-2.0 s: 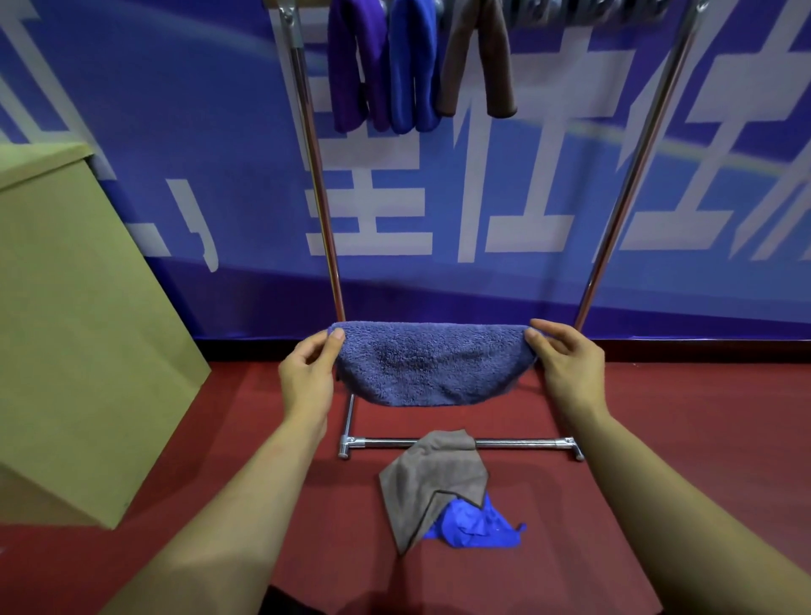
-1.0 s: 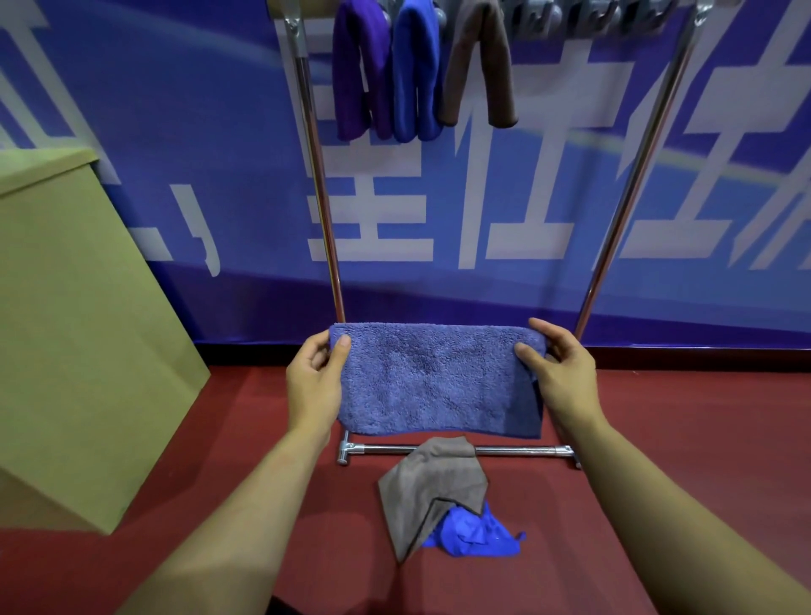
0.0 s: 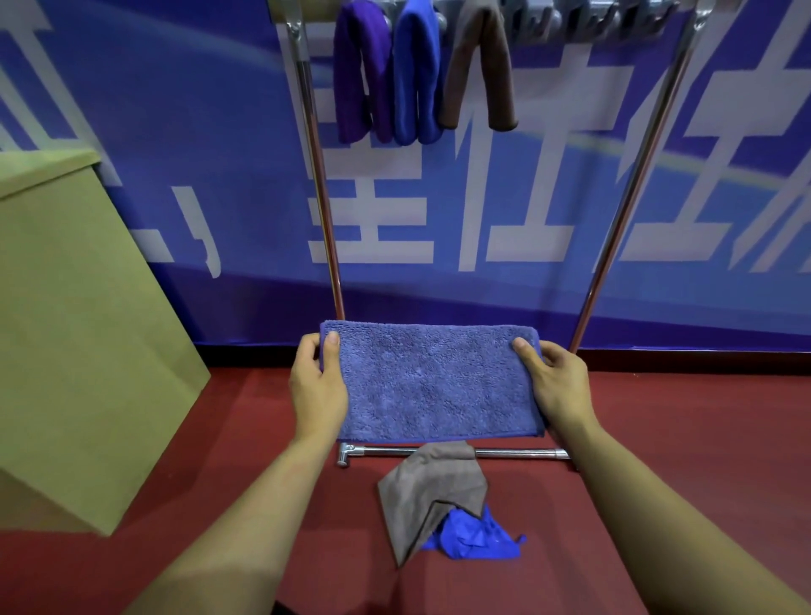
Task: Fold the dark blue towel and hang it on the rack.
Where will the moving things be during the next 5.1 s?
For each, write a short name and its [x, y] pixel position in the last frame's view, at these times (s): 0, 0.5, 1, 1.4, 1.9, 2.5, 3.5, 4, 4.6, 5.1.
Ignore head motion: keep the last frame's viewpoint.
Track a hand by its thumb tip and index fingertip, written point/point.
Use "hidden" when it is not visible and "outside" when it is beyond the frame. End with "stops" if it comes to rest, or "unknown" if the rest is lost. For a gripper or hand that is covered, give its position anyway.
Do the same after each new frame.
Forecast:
dark blue towel: [433, 382] [436, 378] [441, 373] [444, 364] [443, 375] [439, 385] [442, 395] [443, 396] [372, 446] [399, 465]
left hand: [331, 334]/[332, 359] [332, 331]/[338, 352] [351, 351]/[338, 336] [345, 339]/[340, 330] [337, 340]/[339, 329] [327, 338]/[331, 342] [340, 336]/[337, 378] [341, 333]/[331, 378] [422, 378]/[390, 379] [416, 361]/[384, 374]
right hand: [520, 340]/[515, 351] [521, 334]/[537, 331] [533, 344]/[530, 341] [536, 332]/[539, 330] [539, 329]/[542, 330] [532, 332]/[534, 340] [541, 339]/[535, 365] [546, 339]/[545, 379] [446, 408]/[444, 400] [414, 465]/[416, 453]

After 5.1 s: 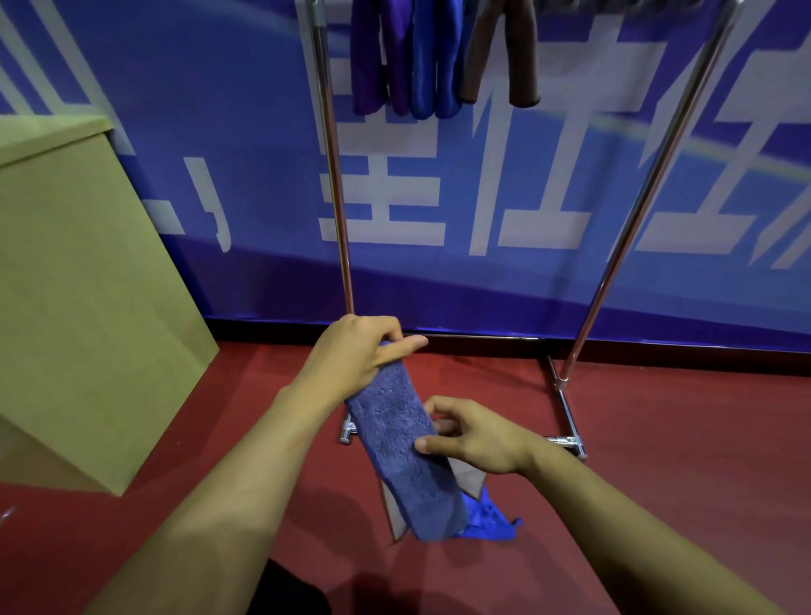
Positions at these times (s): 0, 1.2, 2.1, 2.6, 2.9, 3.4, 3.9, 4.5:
dark blue towel: [400, 441] [426, 396] [442, 388] [444, 384] [444, 382] [450, 350] [459, 328] [543, 217]
left hand: [423, 340]/[390, 351] [416, 400]/[419, 397] [426, 329]/[425, 349] [428, 327]/[433, 342] [429, 326]/[425, 339] [433, 331]/[452, 334] [457, 335]/[460, 314] [532, 212]/[527, 205]
right hand: [416, 442]/[418, 431] [435, 352]/[434, 321] [455, 333]/[467, 323] [458, 327]/[464, 356] [460, 326]/[466, 353] [478, 318]/[454, 331] [461, 328]/[454, 317] [564, 204]/[548, 213]

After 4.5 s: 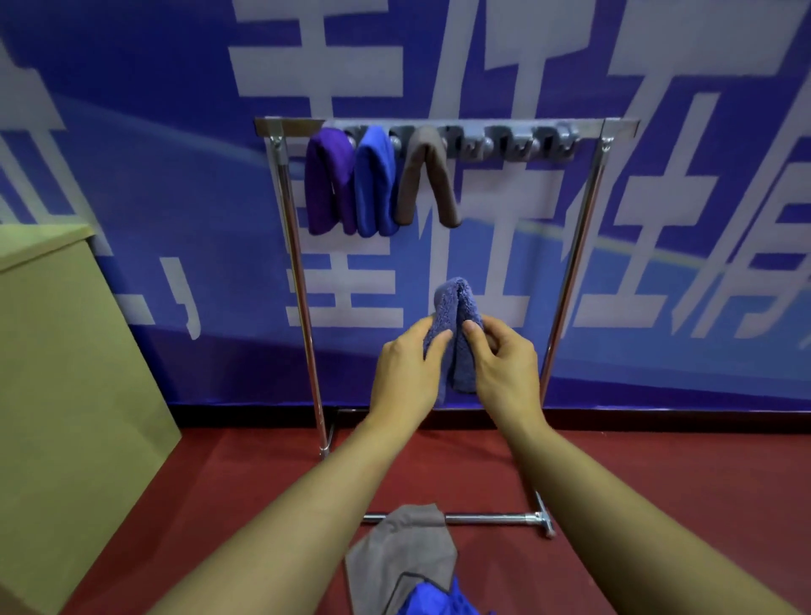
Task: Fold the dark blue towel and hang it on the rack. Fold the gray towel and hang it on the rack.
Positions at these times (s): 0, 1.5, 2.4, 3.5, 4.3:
dark blue towel: [455, 334] [476, 172] [475, 179] stops
gray towel: [402, 560] [402, 560] [402, 560] [402, 560] [395, 500]
left hand: [446, 330]/[445, 321] [466, 176]/[467, 157] [443, 306]/[433, 284] [391, 565]/[384, 545] [414, 589]/[407, 580]
right hand: [471, 323]/[459, 329] [493, 178]/[485, 175] [478, 294]/[484, 275] [420, 569]/[429, 552] [433, 574]/[434, 570]

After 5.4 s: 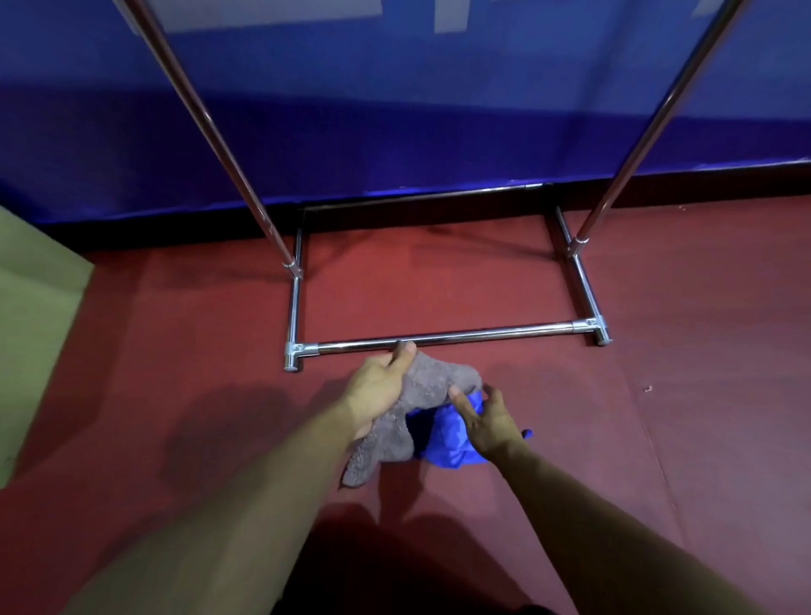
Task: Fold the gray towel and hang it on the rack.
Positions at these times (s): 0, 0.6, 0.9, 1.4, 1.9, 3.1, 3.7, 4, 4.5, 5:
gray towel: [408, 401] [292, 241] [282, 333] [398, 354] [390, 342] [389, 309] [384, 323] [396, 309] [390, 294] [389, 266]
left hand: [417, 336]/[419, 372] outside/[189, 61] outside [167, 316]/[216, 320] [120, 283]/[132, 265] outside outside [35, 273]/outside [131, 306]/[167, 280] outside/[22, 251]
right hand: [452, 395]/[480, 389] [411, 327]/[380, 328] [486, 266]/[469, 270] [560, 334]/[536, 294] [592, 266]/[587, 322] [746, 216]/[756, 144] [770, 188]/[804, 107] [705, 217]/[764, 117] [580, 270]/[569, 235] [659, 214]/[655, 214]

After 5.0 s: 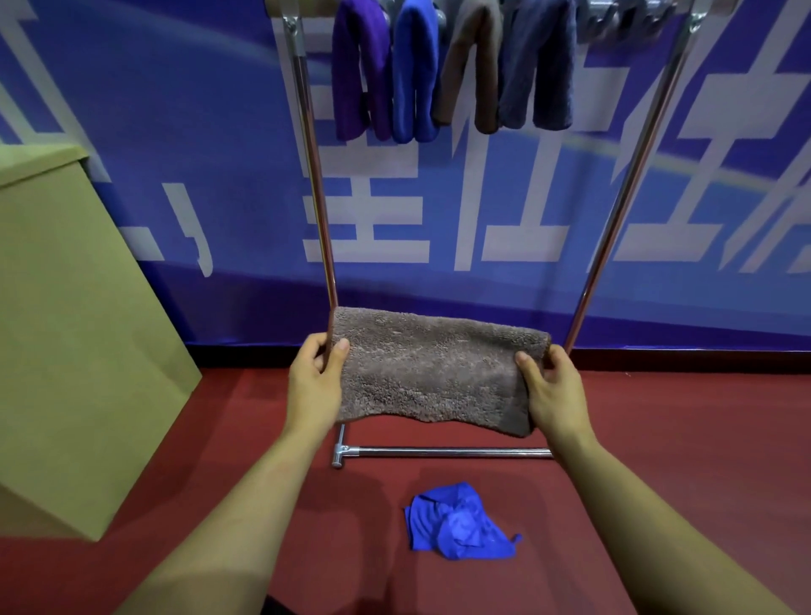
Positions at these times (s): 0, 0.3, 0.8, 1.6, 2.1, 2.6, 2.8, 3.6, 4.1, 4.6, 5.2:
gray towel: [437, 368] [437, 372] [434, 364] [435, 379] [437, 368] [439, 368] [439, 370] [441, 370] [438, 387] [380, 453] [408, 458]
left hand: [347, 342]/[348, 348] [346, 341]/[348, 343] [335, 339]/[323, 328] [339, 342]/[336, 338] [345, 347]/[338, 336] [349, 346]/[339, 332] [349, 347]/[335, 331] [345, 338]/[344, 345] [357, 338]/[355, 341] [414, 404]/[400, 391] [391, 371]/[384, 367]
right hand: [518, 354]/[520, 355] [523, 348]/[525, 345] [523, 348]/[532, 328] [532, 341]/[531, 341] [525, 348]/[534, 339] [524, 349]/[537, 337] [523, 348]/[541, 337] [533, 345]/[531, 349] [532, 358]/[536, 356] [472, 391]/[476, 370] [425, 470]/[423, 453]

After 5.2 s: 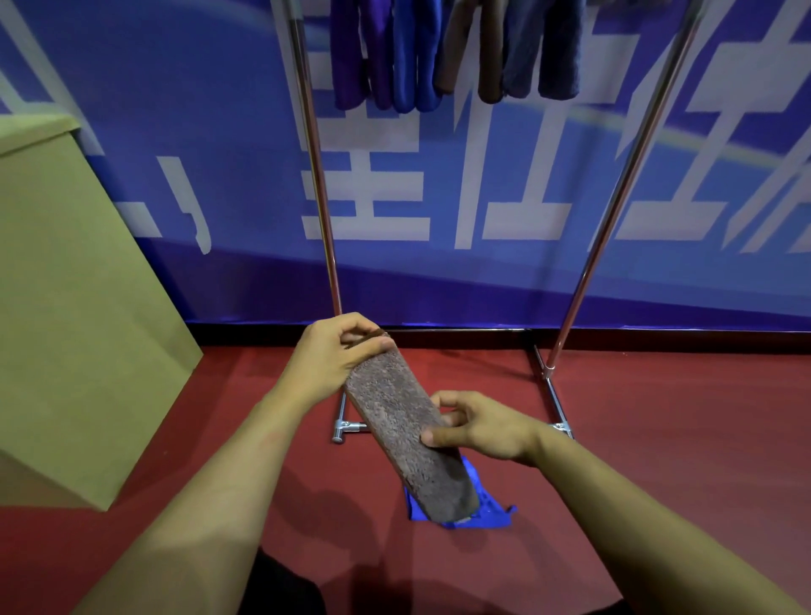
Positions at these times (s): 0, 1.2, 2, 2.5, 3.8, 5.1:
gray towel: [408, 429] [435, 390] [442, 382] [434, 371] [457, 344] [668, 25]
left hand: [391, 344]/[384, 340] [407, 321]/[443, 350] [427, 327]/[432, 332] [409, 313]/[422, 329] [446, 341]/[464, 328] [636, 10]/[634, 52]
right hand: [424, 440]/[422, 424] [447, 354]/[447, 325] [457, 331]/[456, 344] [470, 320]/[436, 338] [460, 338]/[453, 328] [719, 10]/[694, 1]

